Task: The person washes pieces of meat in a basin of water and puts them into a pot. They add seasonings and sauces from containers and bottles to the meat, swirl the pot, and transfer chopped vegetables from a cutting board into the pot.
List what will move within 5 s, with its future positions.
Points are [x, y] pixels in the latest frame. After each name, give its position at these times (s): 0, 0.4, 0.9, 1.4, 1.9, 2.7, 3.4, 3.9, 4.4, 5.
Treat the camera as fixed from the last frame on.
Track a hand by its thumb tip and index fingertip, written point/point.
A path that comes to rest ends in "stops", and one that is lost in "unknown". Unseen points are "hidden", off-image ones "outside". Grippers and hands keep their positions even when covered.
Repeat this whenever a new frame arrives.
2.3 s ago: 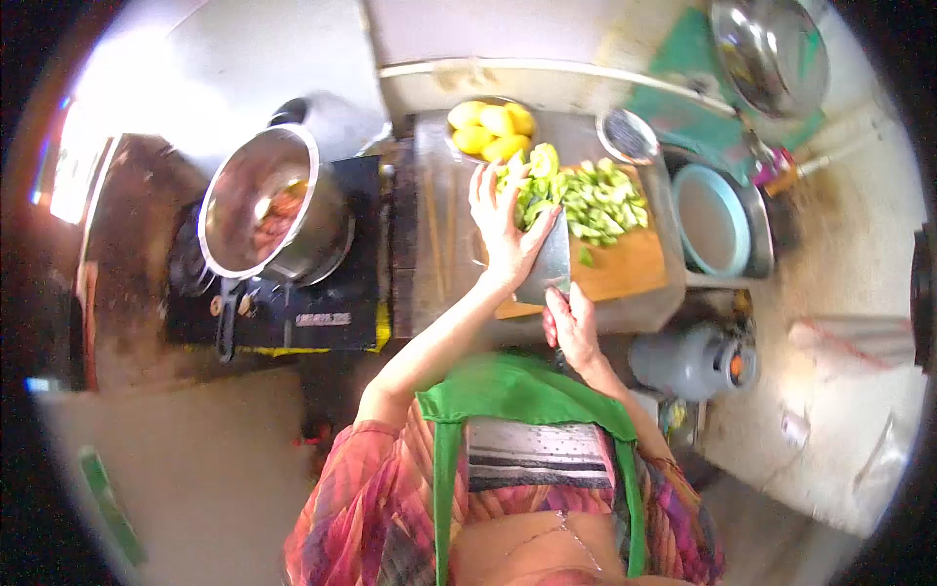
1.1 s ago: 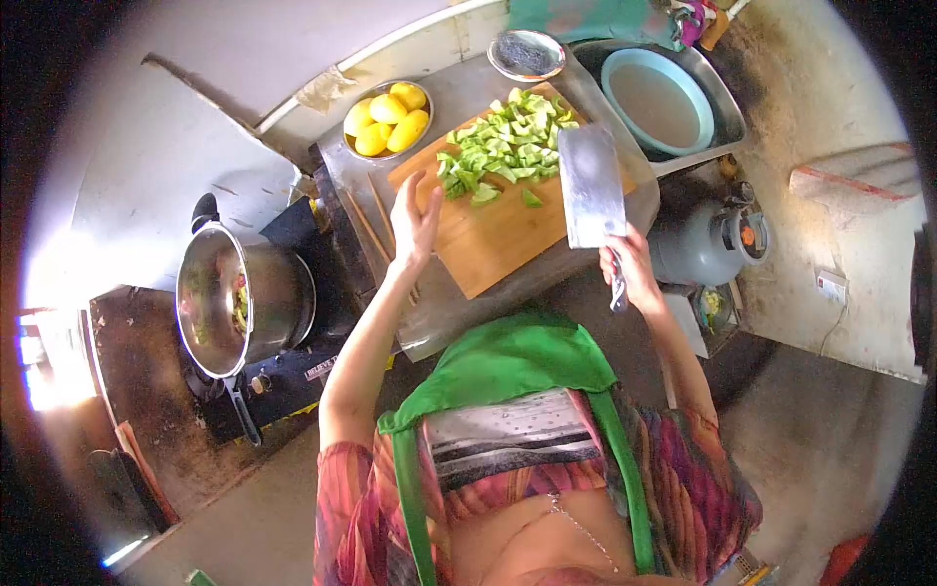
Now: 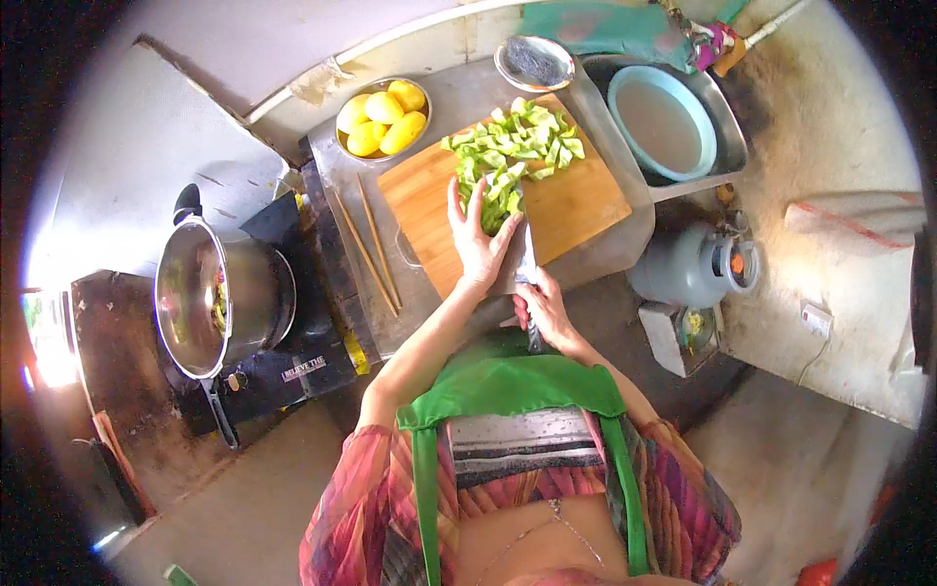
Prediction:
steel cleaver: [521, 258] [519, 256] [273, 299] [227, 280] [614, 151] [568, 165] [555, 229] [548, 233] [551, 243] [465, 226]
bunch of chopped green vegetables: [495, 193] [488, 188] [202, 248] [218, 301] hidden hidden hidden hidden hidden hidden
bunch of chopped green vegetables: hidden hidden [514, 143] [514, 143] [514, 143] [529, 179] [517, 172] [509, 171] [514, 175] [418, 145]
left hand: [519, 217]/[484, 181] [511, 216]/[474, 177] [222, 264]/[172, 268] [178, 282]/[158, 287] [449, 170]/[435, 152] [511, 173]/[494, 137] [555, 200]/[514, 153] [541, 198]/[516, 165] [546, 201]/[525, 165] [443, 174]/[392, 137]
right hand: [516, 285]/[521, 286] [514, 290]/[517, 293] [294, 326]/[300, 323] [263, 298]/[269, 301] [630, 200]/[633, 187] [609, 199]/[610, 185] [561, 260]/[563, 263] [545, 265]/[547, 268] [546, 270]/[551, 275] [472, 267]/[473, 271]

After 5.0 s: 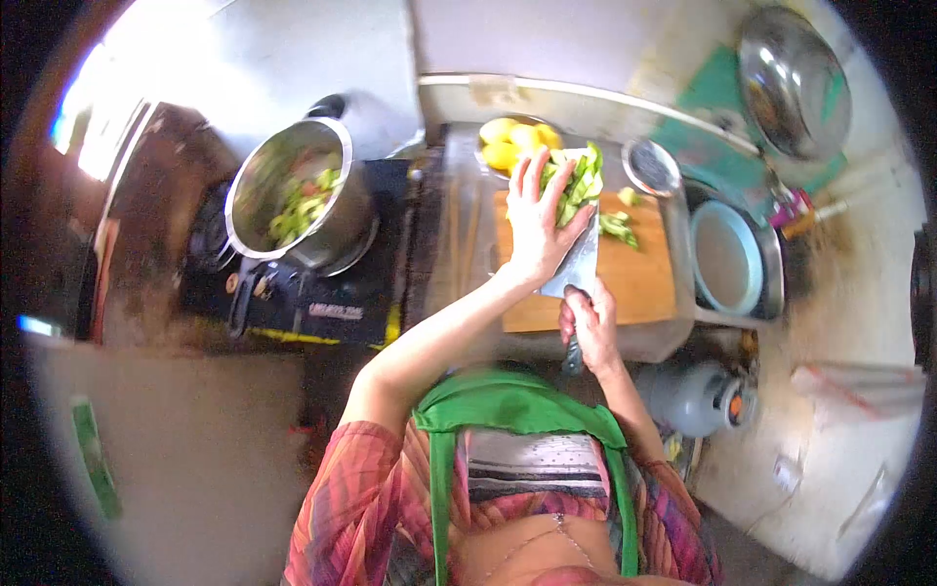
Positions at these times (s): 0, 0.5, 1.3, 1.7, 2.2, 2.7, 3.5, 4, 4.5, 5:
steel cleaver: [580, 256] [323, 188] [668, 241] [657, 233] [660, 268] [605, 252] [594, 242] [353, 152] [338, 159] [373, 171]
bunch of chopped green vegetables: [571, 182] [302, 146] hidden hidden hidden hidden hidden hidden hidden hidden
bunch of chopped green vegetables: [618, 227] [618, 227] [618, 227] [618, 227] [606, 228] [586, 231] [581, 206] [305, 123] hidden hidden
left hand: [585, 211]/[570, 164] [311, 151]/[291, 143] [552, 215]/[551, 198] [577, 211]/[575, 191] [579, 240]/[571, 206] [601, 239]/[586, 201] [596, 210]/[574, 176] [333, 114]/[309, 109] [263, 183]/[263, 169] [274, 187]/[278, 172]
right hand: [569, 289]/[568, 293] [324, 214]/[331, 223] [682, 287]/[685, 286] [687, 273]/[689, 270] [672, 297]/[669, 300] [616, 276]/[618, 281] [590, 270]/[593, 272] [345, 171]/[351, 176] [354, 186]/[359, 191] [407, 219]/[411, 228]

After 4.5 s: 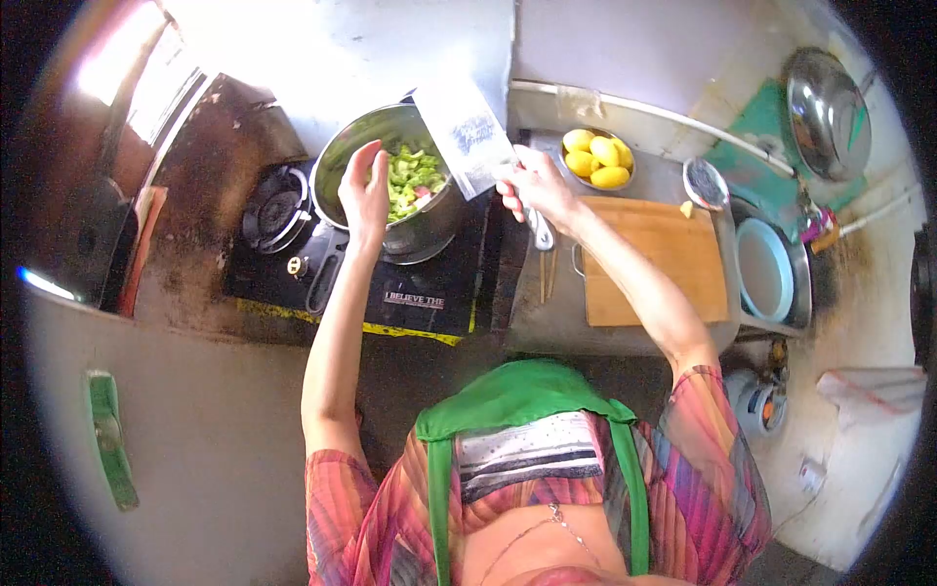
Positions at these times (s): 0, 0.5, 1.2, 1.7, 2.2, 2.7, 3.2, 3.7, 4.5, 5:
steel cleaver: [470, 142] [552, 162] [681, 245] [653, 241] stops
steel pressure cooker pot: [391, 182] [391, 182] [391, 182] [391, 182] [391, 182] [396, 169] [382, 176] [364, 190] [383, 163] [385, 173]
left hand: [386, 153]/[384, 140] [383, 163]/[385, 149] [437, 289]/[441, 284] [410, 455]/[407, 447] [311, 290]/[310, 275] [314, 249]/[314, 231] [291, 268]/[296, 244] [280, 266]/[285, 247] [295, 233]/[294, 218] [313, 257]/[310, 244]
right hand: [497, 169]/[500, 174] [561, 203]/[561, 211] [696, 282]/[700, 269] [578, 213]/[575, 199] [437, 78]/[446, 84] [446, 89]/[445, 100] [433, 79]/[434, 91] [429, 91]/[433, 101] [456, 85]/[457, 94] [436, 89]/[440, 99]

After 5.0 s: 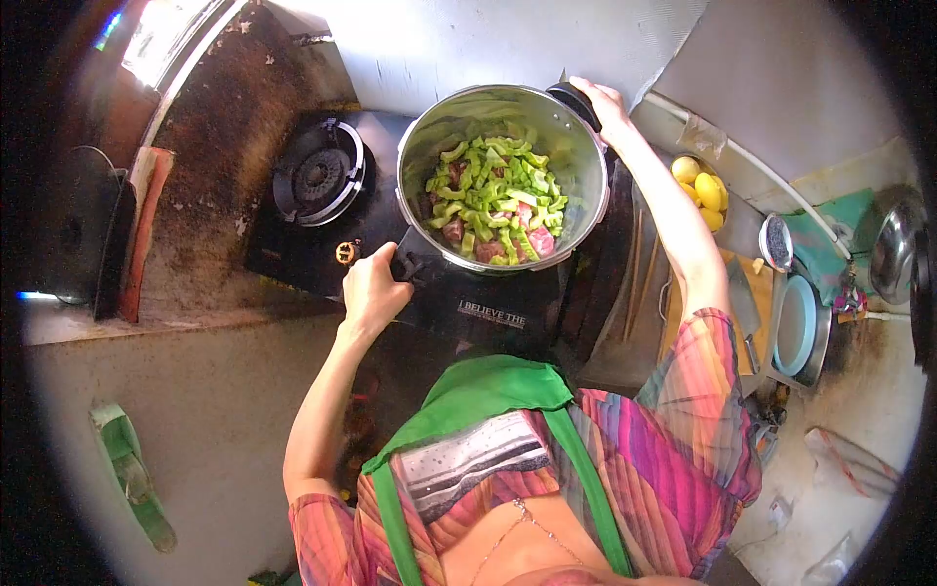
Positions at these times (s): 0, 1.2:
left hand: [401, 280]/[396, 260] [410, 415]/[415, 399]
right hand: [573, 79]/[572, 92] [516, 396]/[526, 390]

